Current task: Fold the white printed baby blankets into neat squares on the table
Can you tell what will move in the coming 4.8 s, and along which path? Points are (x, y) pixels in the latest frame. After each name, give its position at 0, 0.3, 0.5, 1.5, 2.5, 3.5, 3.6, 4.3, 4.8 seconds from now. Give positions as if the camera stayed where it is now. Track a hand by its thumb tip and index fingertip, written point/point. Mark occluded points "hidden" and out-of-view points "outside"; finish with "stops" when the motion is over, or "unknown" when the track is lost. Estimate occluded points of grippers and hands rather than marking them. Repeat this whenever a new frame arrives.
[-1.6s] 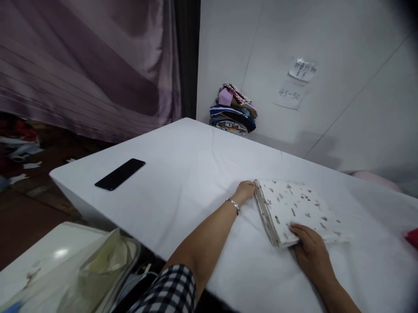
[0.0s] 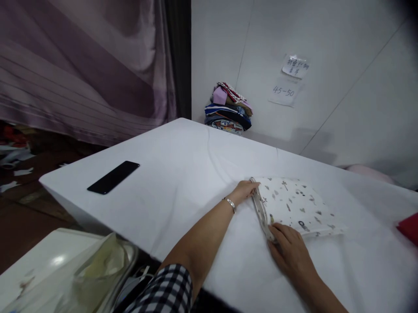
white printed baby blanket: (293, 205) (293, 205) (295, 207) (305, 231) (282, 211) (293, 205) (292, 205) (290, 196) (289, 193)
left hand: (260, 185)/(255, 190) (261, 193)/(257, 196) (264, 190)/(259, 197) (259, 210)/(253, 210) (259, 241)/(256, 236) (324, 305)/(319, 282) (312, 268)/(311, 256) (250, 185)/(247, 184) (251, 183)/(248, 181)
right hand: (272, 242)/(267, 227) (272, 241)/(268, 227) (272, 241)/(268, 226) (295, 270)/(289, 258) (315, 242)/(301, 229) (327, 233)/(316, 223) (334, 232)/(322, 222) (288, 227)/(293, 210) (287, 226)/(291, 209)

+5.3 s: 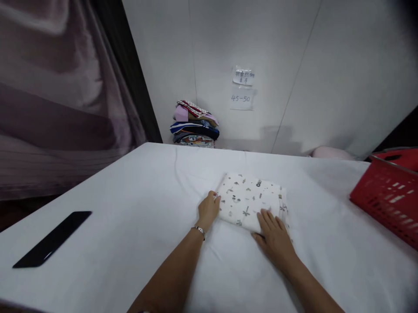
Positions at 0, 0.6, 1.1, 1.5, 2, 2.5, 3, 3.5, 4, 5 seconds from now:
left hand: (218, 197)/(216, 196) (228, 198)/(225, 192) (285, 238)/(281, 220) (285, 235)/(281, 219) (286, 221)/(279, 221) (280, 214)/(277, 215) (284, 209)/(278, 215) (289, 211)/(277, 213) (281, 211)/(276, 213) (282, 206)/(280, 205)
right hand: (255, 233)/(256, 214) (301, 214)/(298, 212) (292, 215)/(292, 221) (288, 216)/(289, 223) (288, 217)/(288, 223) (292, 217)/(288, 218) (290, 217)/(290, 222) (289, 218)/(286, 220) (287, 214)/(288, 219) (290, 217)/(289, 222)

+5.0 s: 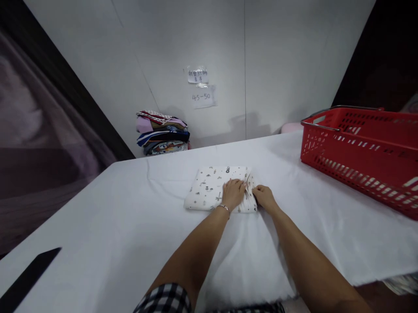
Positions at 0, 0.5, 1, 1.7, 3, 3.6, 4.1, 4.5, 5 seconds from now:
white printed baby blanket: (221, 187) (222, 188) (222, 188) (222, 190) (225, 193) (230, 199) (233, 201) (231, 196) (228, 195)
left hand: (244, 184)/(245, 184) (245, 186)/(247, 181) (243, 188)/(244, 182) (242, 183)/(240, 175) (222, 175)/(221, 169) (205, 193)/(198, 189) (202, 195)/(199, 197) (204, 207)/(201, 215) (207, 214)/(204, 219)
right hand: (253, 191)/(253, 195) (252, 191)/(252, 194) (249, 182)/(250, 186) (251, 179)/(251, 182) (236, 185)/(239, 176) (242, 181)/(240, 174) (232, 206)/(229, 194) (231, 197)/(231, 189) (226, 211)/(226, 201)

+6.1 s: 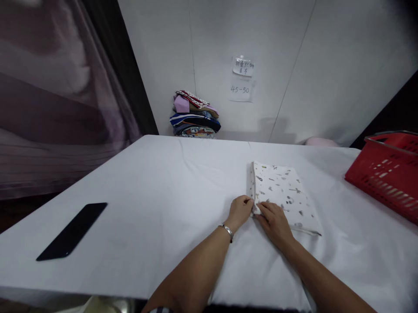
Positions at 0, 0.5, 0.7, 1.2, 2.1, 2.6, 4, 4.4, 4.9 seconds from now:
left hand: (252, 201)/(253, 204) (257, 200)/(255, 207) (258, 204)/(255, 208) (257, 205)/(255, 208) (258, 206)/(257, 212) (255, 201)/(255, 208) (258, 209)/(255, 210) stops
right hand: (258, 215)/(255, 206) (262, 215)/(256, 207) (264, 197)/(261, 198) (257, 190)/(258, 194) (254, 192)/(257, 192) (257, 193)/(258, 192) (254, 183)/(256, 187) (253, 185)/(255, 186) (252, 176)/(256, 177)

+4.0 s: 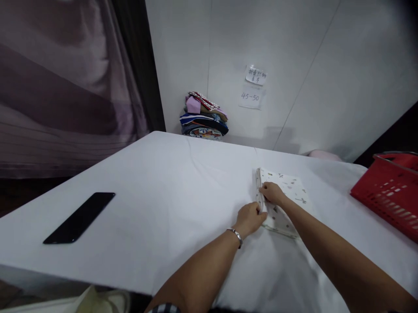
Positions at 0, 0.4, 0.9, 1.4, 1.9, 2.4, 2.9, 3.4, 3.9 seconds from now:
right hand: (260, 189)/(263, 193) (259, 190)/(261, 192) (259, 181)/(262, 182) (258, 176)/(261, 177) (255, 175)/(259, 174) (257, 173)/(258, 175) (262, 181)/(257, 176) (259, 197)/(254, 189) (270, 232)/(268, 211)

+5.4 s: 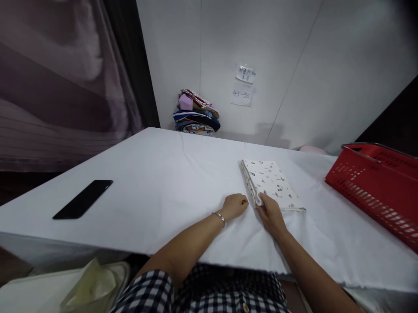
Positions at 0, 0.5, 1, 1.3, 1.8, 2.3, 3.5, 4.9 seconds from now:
left hand: (247, 203)/(248, 204) (255, 207)/(254, 206) (255, 208)/(257, 209) (253, 202)/(255, 204) (251, 190)/(251, 193) (250, 190)/(251, 191) (255, 193)/(254, 194) (248, 182)/(248, 181)
right hand: (259, 207)/(258, 195) (260, 208)/(257, 198) (261, 210)/(259, 195) (260, 208)/(257, 196) (260, 209)/(256, 196) (260, 209)/(255, 195) (251, 182)/(254, 177) (254, 183)/(253, 181)

